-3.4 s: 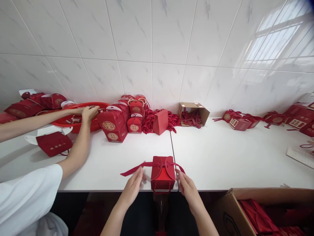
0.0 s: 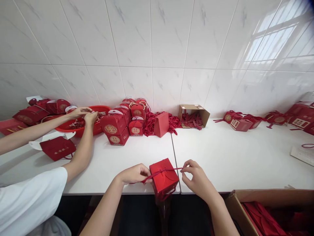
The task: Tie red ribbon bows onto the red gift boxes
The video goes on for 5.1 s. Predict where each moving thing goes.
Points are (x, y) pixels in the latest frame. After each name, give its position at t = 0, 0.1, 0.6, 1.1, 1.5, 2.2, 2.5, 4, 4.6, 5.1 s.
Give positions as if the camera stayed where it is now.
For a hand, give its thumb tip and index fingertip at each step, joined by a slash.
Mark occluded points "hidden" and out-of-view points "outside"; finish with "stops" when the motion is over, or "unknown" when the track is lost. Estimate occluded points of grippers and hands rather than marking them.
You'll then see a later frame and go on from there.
red gift box with cord handle: (164, 178) (165, 180) (165, 182) (165, 180) (164, 179) (156, 182) (197, 140) (233, 128) stops
red satin ribbon: (163, 171) (164, 173) (164, 168) (165, 169) (163, 170) (155, 175) (199, 133) (235, 122) stops
red satin ribbon: hidden hidden hidden hidden hidden hidden hidden hidden (140, 167) (155, 204)
left hand: (151, 182)/(149, 185) (154, 178)/(152, 185) (162, 169)/(168, 169) (162, 172)/(168, 174) (150, 167)/(152, 169) (146, 167)/(145, 172) (139, 155)/(138, 152) (152, 140)/(153, 137) (139, 189)/(143, 187) (162, 206)/(163, 212)
right hand: (182, 172)/(180, 176) (181, 166)/(179, 170) (165, 171)/(165, 175) (168, 176)/(167, 176) (177, 173)/(177, 174) (164, 204)/(164, 165) (195, 159)/(217, 156) (193, 164)/(199, 159) (181, 186)/(176, 180) (197, 185)/(194, 184)

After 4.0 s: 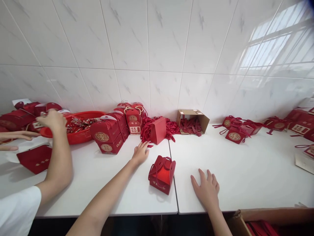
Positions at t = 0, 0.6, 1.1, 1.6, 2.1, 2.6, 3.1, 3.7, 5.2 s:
red gift box with cord handle: (162, 174) (162, 174) (162, 174) (162, 174) (161, 179) (159, 184) (160, 188) (161, 191) (161, 205)
red satin ribbon: hidden (131, 184) (147, 235) outside (180, 197) (184, 195) (187, 208) (179, 216) (157, 191)
left hand: (149, 148)/(150, 144) (129, 214)/(134, 212) outside (160, 207)/(161, 183) (156, 203)/(148, 180) (152, 192)/(151, 187) (158, 201)/(160, 205) (154, 192)/(166, 185) (147, 190)/(145, 182)
right hand: (194, 176)/(200, 170) (179, 211)/(174, 202) (199, 210)/(196, 209) unknown

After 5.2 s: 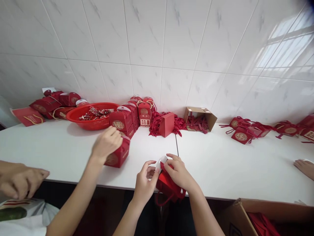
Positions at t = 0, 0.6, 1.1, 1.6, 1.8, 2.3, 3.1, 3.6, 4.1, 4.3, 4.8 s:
red gift box with cord handle: (170, 182) (172, 183) (171, 180) (171, 179) (171, 179) (171, 180) (170, 179) (172, 182) (172, 183) (172, 183) (177, 181)
red satin ribbon: (167, 170) (164, 168) (169, 172) (176, 173) (176, 172) (171, 172) (174, 170) (175, 171) (175, 172) (176, 172) (179, 156)
left hand: (159, 168)/(157, 164) (158, 162)/(157, 169) (157, 164)/(156, 166) (159, 172)/(160, 171) (159, 164)/(155, 176) (144, 169)/(144, 172) (145, 164)/(144, 158) (153, 145)/(151, 144) (159, 133)/(157, 141) (161, 135)/(162, 138) (176, 143)/(178, 151)
right hand: (164, 163)/(163, 171) (168, 162)/(165, 165) (183, 175)/(182, 172) (189, 168)/(194, 173) (191, 167)/(194, 170) (193, 174)/(196, 186) (207, 172)/(205, 172) (209, 155)/(207, 152) (201, 143)/(199, 144) (202, 143)/(201, 145) (186, 140)/(182, 141)

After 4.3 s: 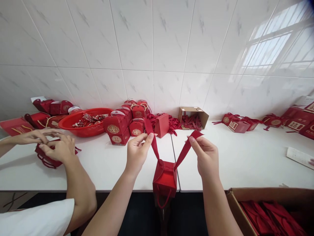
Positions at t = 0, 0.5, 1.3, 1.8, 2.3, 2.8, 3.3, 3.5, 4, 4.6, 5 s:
red gift box with cord handle: (165, 178) (169, 176) (169, 176) (170, 175) (169, 174) (172, 176) (170, 178) (170, 180) (169, 179) (165, 179) (163, 177)
red satin ribbon: (167, 168) (169, 153) (168, 152) (169, 168) (168, 168) (172, 170) (169, 168) (169, 169) (170, 171) (166, 173) (164, 169)
left hand: (153, 135)/(154, 138) (166, 141)/(169, 148) (166, 147)/(171, 154) (134, 170)/(134, 173) (163, 167)/(159, 167) (157, 175)/(158, 179) (165, 171)/(173, 171) (166, 172)/(174, 174) (166, 173)/(169, 176) (159, 168)/(158, 175) (153, 168)/(153, 168)
right hand: (190, 139)/(189, 141) (176, 138)/(173, 139) (180, 150)/(171, 144) (207, 169)/(207, 165) (178, 165)/(178, 159) (186, 170)/(186, 175) (169, 171)/(169, 177) (172, 175)/(173, 178) (172, 175)/(171, 176) (180, 171)/(180, 172) (178, 177)/(175, 170)

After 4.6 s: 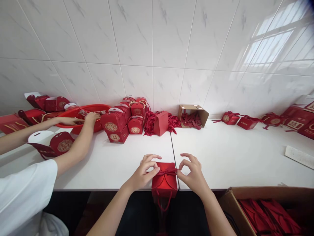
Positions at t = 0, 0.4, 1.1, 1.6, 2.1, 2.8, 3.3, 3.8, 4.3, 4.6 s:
red gift box with cord handle: (164, 179) (163, 177) (226, 141) (246, 120) stops
red satin ribbon: (166, 172) (163, 168) (235, 138) (254, 118) stops
dark red handle strap: hidden hidden hidden hidden hidden (184, 122) (170, 129) stops
left hand: (159, 168)/(157, 175) (152, 167)/(152, 167) (150, 171)/(151, 163) unknown
right hand: (180, 171)/(180, 171) (178, 177)/(175, 169) (200, 154)/(220, 150) (187, 128)/(188, 128) (184, 122)/(185, 121) (181, 123)/(183, 122) (177, 118)/(172, 118) (176, 125)/(169, 127) (174, 123)/(169, 124) (175, 120)/(169, 119)

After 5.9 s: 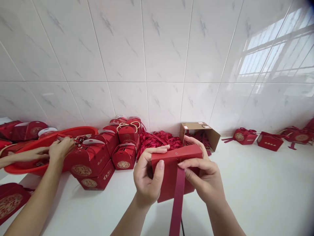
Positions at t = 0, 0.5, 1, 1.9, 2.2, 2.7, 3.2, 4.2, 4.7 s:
dark red handle strap: (178, 200) (175, 199) (175, 200) (184, 200) (193, 198) (171, 154) (166, 158) (168, 165) (168, 174)
plain red flat box: (176, 172) (176, 171) (176, 175) (178, 171) (179, 171) (186, 175) (181, 180) stops
left hand: (160, 161)/(165, 156) (162, 158)/(160, 156) (163, 162)/(166, 160) (170, 169)/(176, 166) (170, 171)/(175, 167) (162, 165)/(158, 176) (161, 155)/(167, 146) (169, 162)/(174, 157) (170, 171)/(179, 171)
right hand: (182, 167)/(178, 169) (180, 166)/(177, 167) (180, 167)/(178, 169) (188, 167)/(184, 170) (186, 166)/(192, 156) (184, 152)/(192, 153) (178, 167)/(184, 166) (180, 175)/(185, 172) (181, 178)/(187, 175)

